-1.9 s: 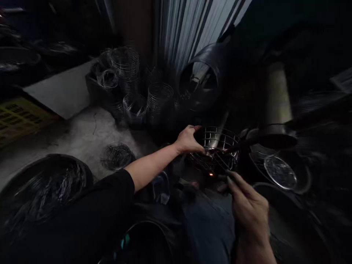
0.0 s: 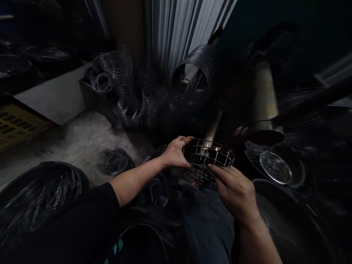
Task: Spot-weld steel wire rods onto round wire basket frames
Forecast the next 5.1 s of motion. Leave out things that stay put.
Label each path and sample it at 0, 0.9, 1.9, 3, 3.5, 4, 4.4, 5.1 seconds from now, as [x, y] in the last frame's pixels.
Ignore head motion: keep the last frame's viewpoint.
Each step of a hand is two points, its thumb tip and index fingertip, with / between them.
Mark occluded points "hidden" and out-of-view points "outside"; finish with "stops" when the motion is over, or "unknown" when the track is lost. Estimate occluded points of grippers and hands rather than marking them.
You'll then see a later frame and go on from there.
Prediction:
round wire basket frame: [208, 161] [210, 150] [195, 175] [209, 155] [209, 150] [208, 151] [209, 151] [190, 184]
left hand: [194, 170]/[195, 139] [200, 157]/[196, 128] [186, 183]/[188, 150] [199, 162]/[195, 134] [201, 161]/[192, 126] [193, 161]/[186, 136] [194, 162]/[187, 139] [182, 194]/[185, 156]

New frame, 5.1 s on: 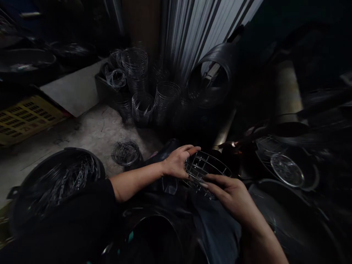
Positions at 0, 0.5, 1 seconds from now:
round wire basket frame: [207, 172] [209, 179] [223, 166]
left hand: [197, 181]/[201, 148] [196, 190]/[203, 153] [211, 178]/[213, 143]
right hand: [206, 183]/[201, 180] [211, 189]/[205, 184] [225, 178]/[217, 174]

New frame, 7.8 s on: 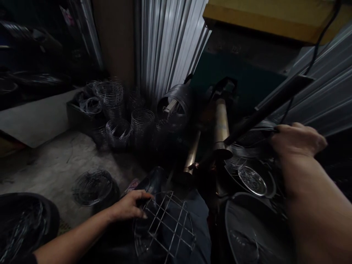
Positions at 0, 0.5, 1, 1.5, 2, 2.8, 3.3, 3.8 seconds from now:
round wire basket frame: [165, 228] [166, 236] [165, 256] [167, 247] [171, 245] [166, 252] stops
thin steel wire ring: hidden hidden outside [172, 249] [173, 247] [167, 252] [167, 256] [167, 258]
left hand: [145, 219]/[155, 198] [144, 222]/[153, 194] [141, 219]/[151, 202] [151, 210]/[159, 194] [153, 215]/[165, 190] [130, 263]/[160, 200] [145, 221]/[159, 195] [151, 216]/[168, 191]

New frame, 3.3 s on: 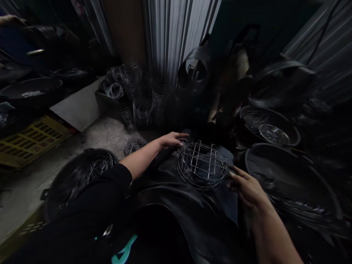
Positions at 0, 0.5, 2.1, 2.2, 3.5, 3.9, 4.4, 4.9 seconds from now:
left hand: [184, 148]/[190, 136] [187, 147]/[196, 134] [193, 137]/[201, 124] [195, 140]/[200, 126] [195, 144]/[197, 132] [194, 145]/[196, 132] [192, 146]/[195, 133] [193, 148]/[195, 137]

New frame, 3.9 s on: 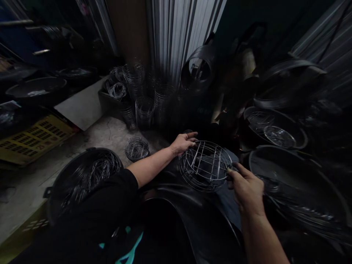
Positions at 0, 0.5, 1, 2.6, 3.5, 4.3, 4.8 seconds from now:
round wire basket frame: [205, 165] [205, 165] [205, 166] [207, 158] [205, 158] hidden hidden
left hand: [196, 146]/[198, 133] [194, 147]/[198, 134] [196, 150]/[198, 138] [206, 153]/[202, 136] [204, 151]/[199, 137] unknown
right hand: [227, 168]/[232, 162] [227, 170]/[230, 163] [223, 173]/[229, 164] [284, 244]/[278, 244] [270, 248]/[267, 248] [269, 177]/[265, 169] [236, 160]/[239, 154]

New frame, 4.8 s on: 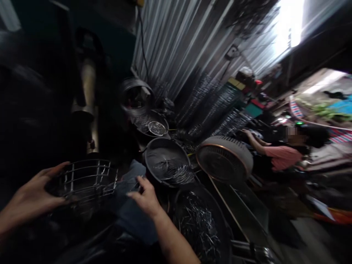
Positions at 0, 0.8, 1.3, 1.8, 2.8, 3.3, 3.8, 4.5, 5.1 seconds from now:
round wire basket frame: hidden [96, 185] [86, 185] [90, 179] [89, 160] [87, 153] [85, 163] [83, 179] [90, 162]
right hand: [127, 193]/[130, 179] [127, 227]/[125, 221] [95, 199]/[87, 194] [97, 191]/[91, 188] [91, 165]/[88, 165] [100, 160]/[97, 150] [98, 193]/[94, 177] [92, 191]/[85, 186] [93, 169]/[88, 168]

